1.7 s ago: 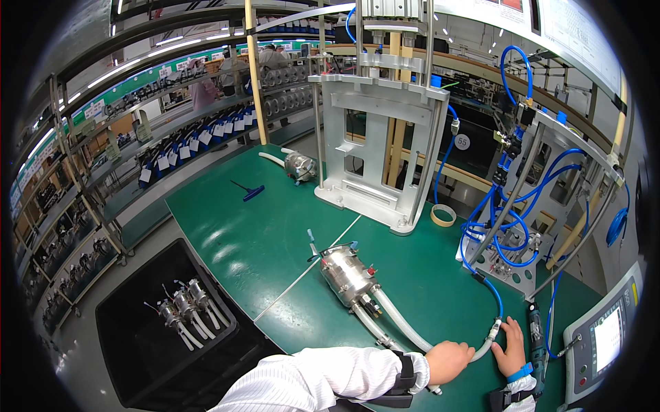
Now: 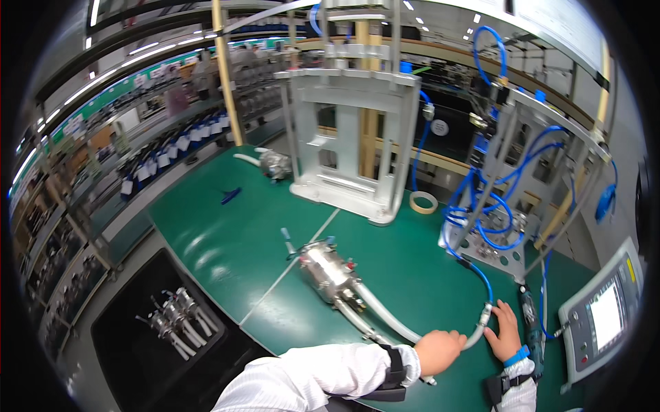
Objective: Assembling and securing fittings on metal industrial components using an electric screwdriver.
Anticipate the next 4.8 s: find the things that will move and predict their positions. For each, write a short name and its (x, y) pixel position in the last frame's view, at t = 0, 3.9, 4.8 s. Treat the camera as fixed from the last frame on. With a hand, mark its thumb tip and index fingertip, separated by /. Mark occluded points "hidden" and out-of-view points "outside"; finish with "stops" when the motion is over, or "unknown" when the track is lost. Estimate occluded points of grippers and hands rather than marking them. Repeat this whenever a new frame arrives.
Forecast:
left hand: (454, 355)/(453, 345) (441, 356)/(439, 345) (440, 356)/(439, 345)

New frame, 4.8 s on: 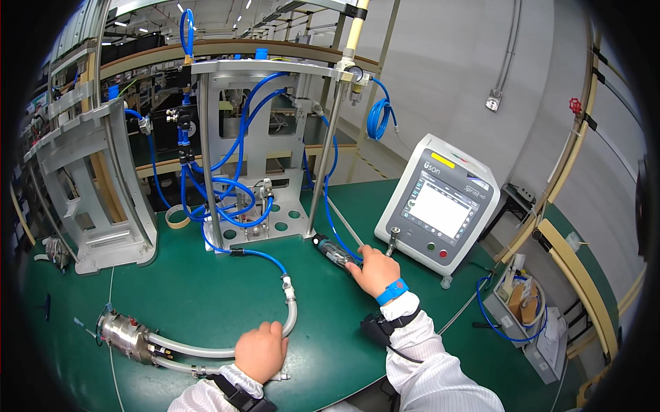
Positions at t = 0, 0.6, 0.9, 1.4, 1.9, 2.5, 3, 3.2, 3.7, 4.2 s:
teal and black electric screwdriver: (356, 268) (334, 277) (337, 243) (360, 246) (360, 255) (325, 215) (313, 221) (314, 227) (296, 226) (258, 249)
left hand: (286, 344)/(275, 336) (287, 342)/(275, 336) (285, 344)/(273, 337) (267, 361)/(257, 342) (248, 343)/(244, 331) (252, 344)/(248, 335) (256, 345)/(250, 335) stops
right hand: (349, 265)/(361, 251) (336, 295)/(346, 274) (333, 278)/(352, 249) (340, 292)/(341, 260) (357, 291)/(335, 261) (342, 272)/(273, 244) (333, 273)/(268, 250) (333, 279)/(265, 256) (331, 266)/(267, 253) (299, 284)/(241, 280)

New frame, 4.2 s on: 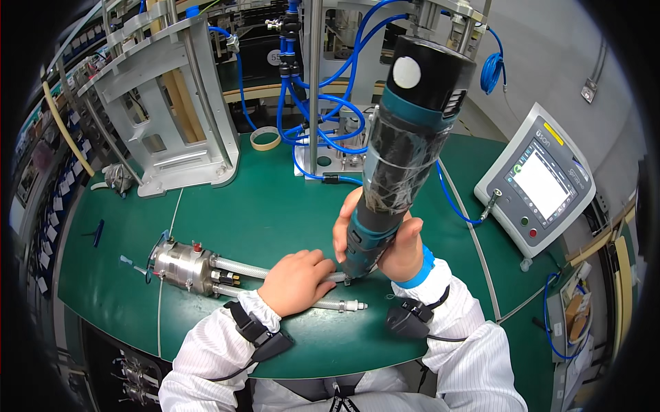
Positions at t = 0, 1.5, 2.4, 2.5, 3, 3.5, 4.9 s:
teal and black electric screwdriver: (396, 170) (383, 169) (379, 169) (379, 170) (376, 177) (419, 180) (237, 201)
steel canister with white hoses: (187, 267) (189, 265) (189, 265) (189, 265) (190, 266) (191, 261) (209, 259)
left hand: (332, 285)/(328, 274) (332, 287)/(326, 278) (332, 288)/(326, 277) (333, 288)/(326, 277) (340, 305)/(332, 270) (359, 317)/(337, 266) (326, 273)/(335, 259)
right hand: (429, 224)/(344, 209) (419, 229)/(343, 217) (414, 231)/(340, 217) (415, 230)/(341, 217) (409, 235)/(336, 217) (449, 241)/(333, 212) (250, 274)/(221, 251)

